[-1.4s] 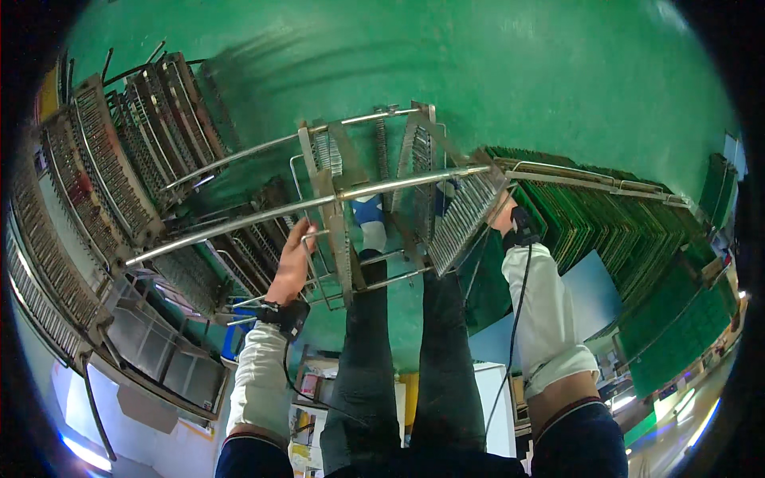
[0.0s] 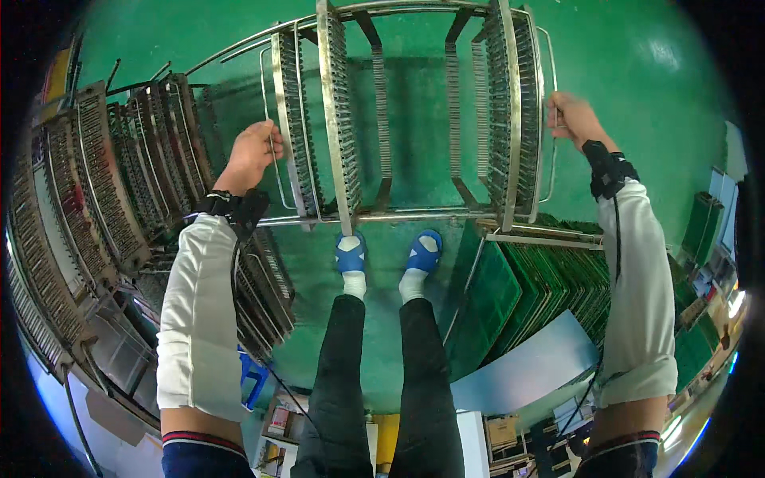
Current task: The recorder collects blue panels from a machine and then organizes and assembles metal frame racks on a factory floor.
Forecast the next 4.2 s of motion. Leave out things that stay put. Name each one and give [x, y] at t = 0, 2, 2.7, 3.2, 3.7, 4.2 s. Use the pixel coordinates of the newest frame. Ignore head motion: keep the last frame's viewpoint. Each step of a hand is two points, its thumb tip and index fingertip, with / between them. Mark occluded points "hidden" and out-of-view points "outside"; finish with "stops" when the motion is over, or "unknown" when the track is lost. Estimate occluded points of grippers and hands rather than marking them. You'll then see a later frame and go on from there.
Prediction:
left hand: [270, 122]/[276, 129] [261, 103]/[257, 98] [248, 164]/[244, 165] [348, 393]/[348, 387] [344, 385]/[343, 383] [338, 384]/[338, 381]
right hand: [552, 97]/[551, 109] [572, 130]/[572, 128] [417, 187]/[422, 185] [370, 175]/[362, 179] stops

